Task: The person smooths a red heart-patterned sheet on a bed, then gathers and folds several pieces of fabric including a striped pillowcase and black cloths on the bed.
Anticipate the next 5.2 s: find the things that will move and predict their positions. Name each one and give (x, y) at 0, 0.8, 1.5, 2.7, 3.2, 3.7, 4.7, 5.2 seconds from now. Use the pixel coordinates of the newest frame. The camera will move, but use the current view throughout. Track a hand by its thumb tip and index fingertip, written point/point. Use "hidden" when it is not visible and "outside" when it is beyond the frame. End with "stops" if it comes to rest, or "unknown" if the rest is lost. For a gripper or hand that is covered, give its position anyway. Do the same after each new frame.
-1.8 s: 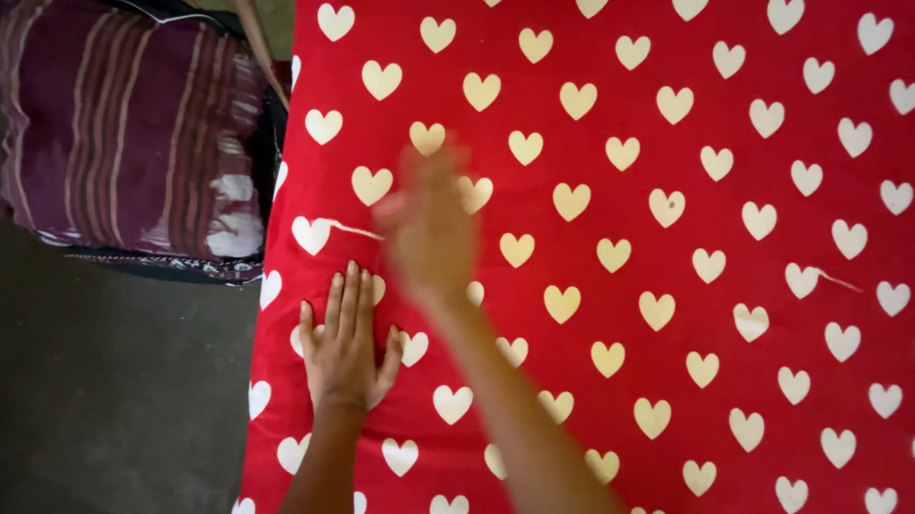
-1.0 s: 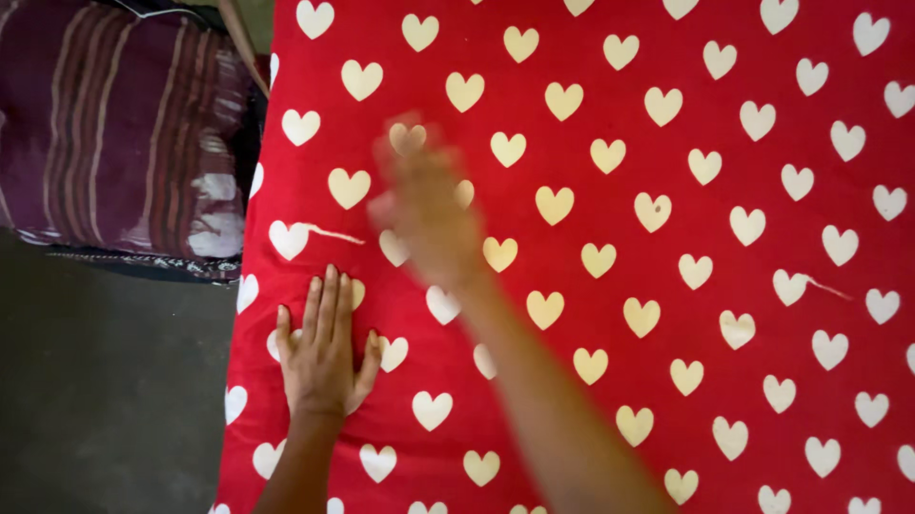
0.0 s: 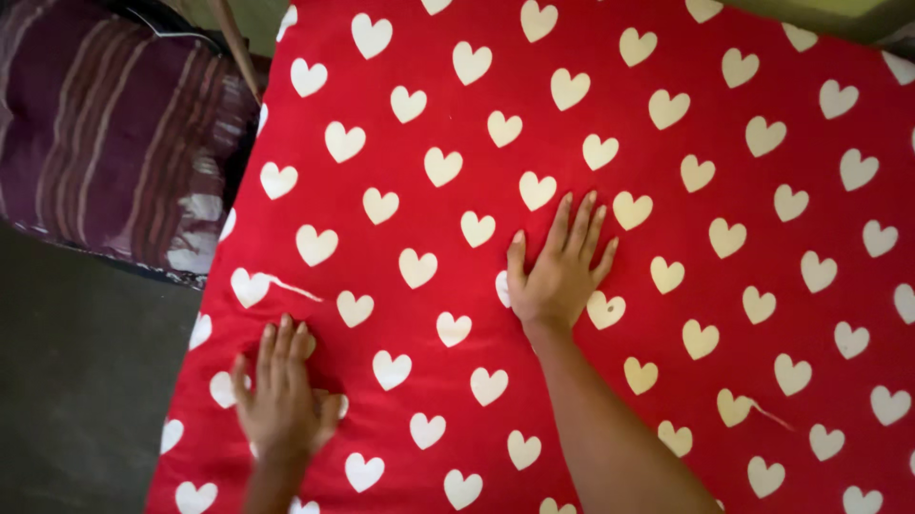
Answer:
left hand: (322, 388)/(295, 323) (327, 220)/(308, 165) (528, 207)/(541, 159) (362, 136)/(305, 86) (365, 148)/(294, 96) (365, 157)/(293, 106) (361, 176)/(294, 117) (359, 171)/(296, 124)
right hand: (522, 234)/(574, 196) (521, 245)/(571, 203) (525, 243)/(571, 203) (537, 253)/(580, 211) (542, 260)/(584, 219) (595, 135)/(654, 119) (393, 32)/outside outside

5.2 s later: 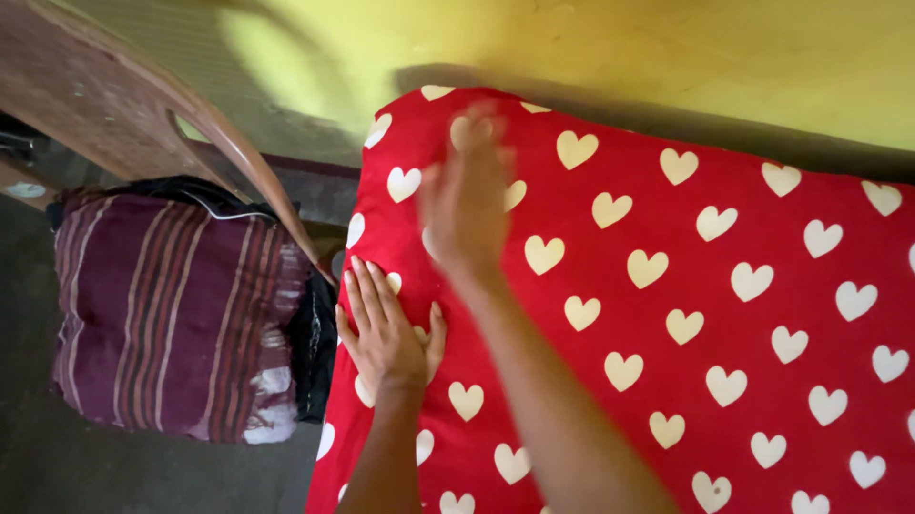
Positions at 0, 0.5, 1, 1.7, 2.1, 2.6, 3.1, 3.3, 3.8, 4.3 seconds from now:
right hand: (435, 173)/(465, 123) (365, 241)/(365, 211) (356, 230)/(369, 180) (360, 188)/(379, 176) (334, 169)/(354, 135) (432, 152)/(453, 104) (438, 149)/(482, 128) (426, 137)/(459, 100) (419, 120)/(450, 98) (429, 120)/(462, 116)

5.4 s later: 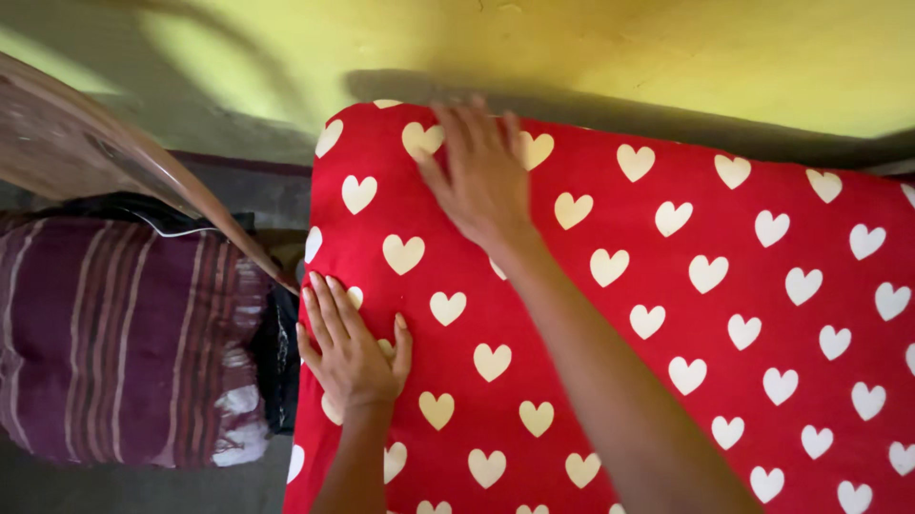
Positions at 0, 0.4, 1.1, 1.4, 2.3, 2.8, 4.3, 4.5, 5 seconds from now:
torn purple striped cushion: (126, 340) (126, 340) (126, 340) (126, 340) (126, 340) (126, 340) (96, 378) (67, 369) (258, 307)
left hand: (397, 319)/(328, 282) (396, 311)/(332, 266) (448, 179)/(388, 99) (449, 172)/(372, 95) (430, 200)/(373, 117) (280, 287)/(240, 232) outside outside outside
right hand: (425, 153)/(446, 107) (478, 168)/(502, 106) (464, 170)/(487, 88) (460, 181)/(475, 72) (466, 159)/(492, 97) (327, 233)/(350, 193) (192, 360)/(208, 322) (170, 355)/(183, 308) (437, 316)/(467, 247)

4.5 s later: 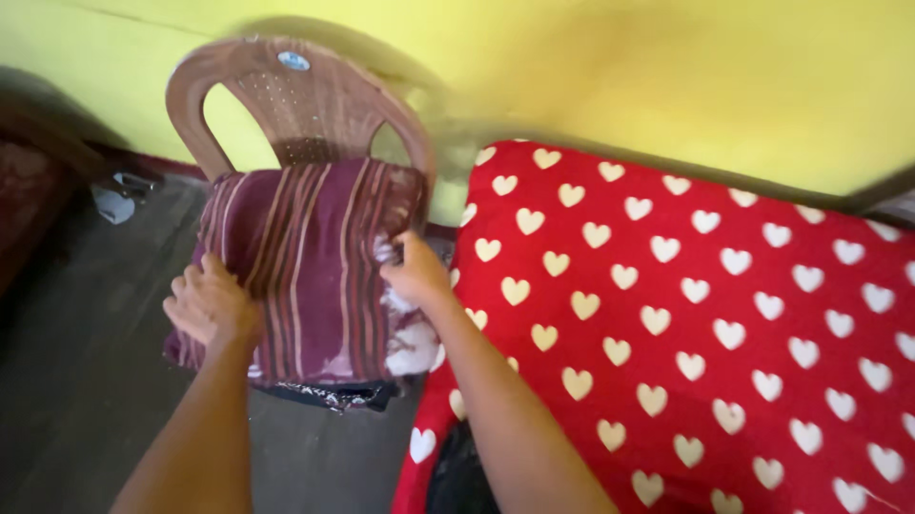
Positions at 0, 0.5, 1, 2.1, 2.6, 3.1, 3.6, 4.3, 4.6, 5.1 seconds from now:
torn purple striped cushion: (307, 271) (480, 209) (820, 277) outside stops
black patterned cushion cover: (329, 393) (329, 393) (329, 393) (329, 393) (329, 393) (329, 393) (332, 261) (337, 272) (337, 281) (600, 214)
left hand: (227, 278)/(218, 271) (414, 175)/(394, 164) (849, 244)/(835, 214) (907, 298)/(864, 277) (567, 193)/(539, 194) (312, 260)/(283, 263) (323, 323)/(262, 297) (264, 301)/(250, 307) (274, 231)/(260, 234) (552, 97)/(526, 98)
right hand: (386, 266)/(398, 241) (602, 218)/(619, 187) outside outside (610, 234)/(610, 225) (373, 271)/(376, 259) (368, 318)/(382, 290) (368, 300)/(377, 296) (367, 254)/(364, 245) (703, 153)/(690, 157)

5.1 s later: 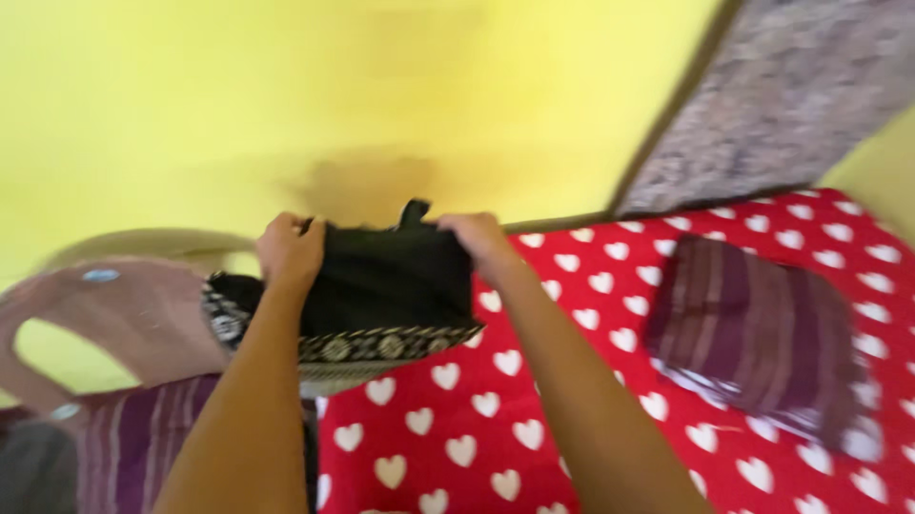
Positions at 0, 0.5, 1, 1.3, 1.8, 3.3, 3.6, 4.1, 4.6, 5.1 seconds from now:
black patterned cushion cover: (365, 300) (736, 226) (720, 295) (635, 281) stops
purple striped cushion: (150, 450) (150, 450) (150, 450) (150, 450) (150, 450) (186, 473) (205, 408) (432, 247) (767, 211) (724, 291)
left hand: (319, 220)/(303, 226) (687, 166)/(669, 168) (601, 266)/(583, 271) (472, 290)/(447, 294) (242, 397)/(224, 410) (122, 504)/(106, 506) (130, 468)/(112, 471) (375, 299)/(362, 287) (712, 231)/(728, 194) (609, 256)/(582, 209)
right hand: (444, 224)/(441, 228) (838, 209)/(846, 188) (790, 281)/(792, 276) (627, 257)/(626, 253) (326, 338)/(327, 336) (251, 432)/(271, 407) (275, 387)/(292, 351) (518, 267)/(537, 244) (907, 263)/outside (787, 266)/(821, 269)

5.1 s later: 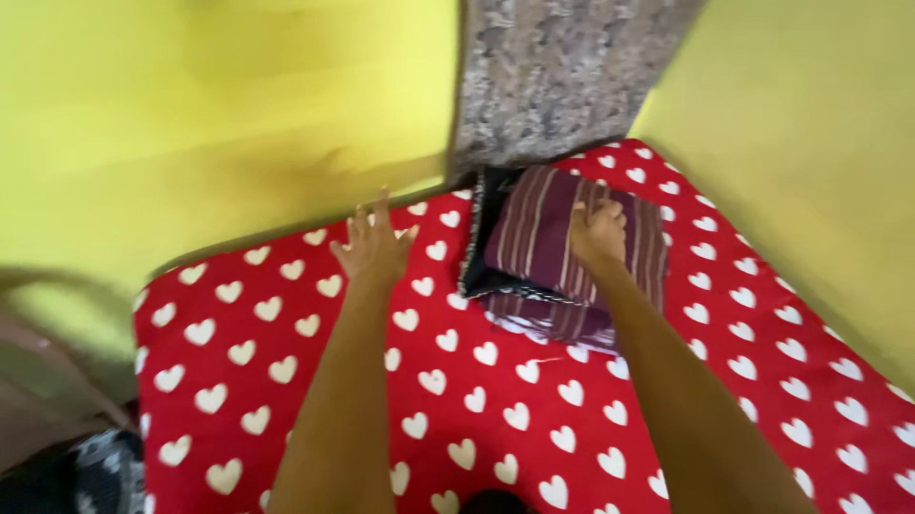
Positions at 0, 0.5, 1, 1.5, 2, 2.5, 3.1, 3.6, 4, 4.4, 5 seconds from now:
black patterned cushion cover: (79, 478) (79, 478) (79, 478) outside outside outside (406, 137) (555, 256) (555, 243) (555, 243) hidden
left hand: (414, 232)/(377, 189) (125, 359)/(65, 335) outside outside outside outside (320, 71)/(305, 62) (514, 197)/(478, 168) (334, 235)/(303, 219) (73, 357)/(30, 345) outside
right hand: (577, 207)/(607, 204) (267, 294)/(286, 262) (59, 464)/(63, 432) outside outside (21, 403)/(23, 380) (476, 115)/(487, 86) (626, 209)/(625, 195) (430, 215)/(433, 210) (152, 315)/(149, 309) (107, 513)/(111, 499)

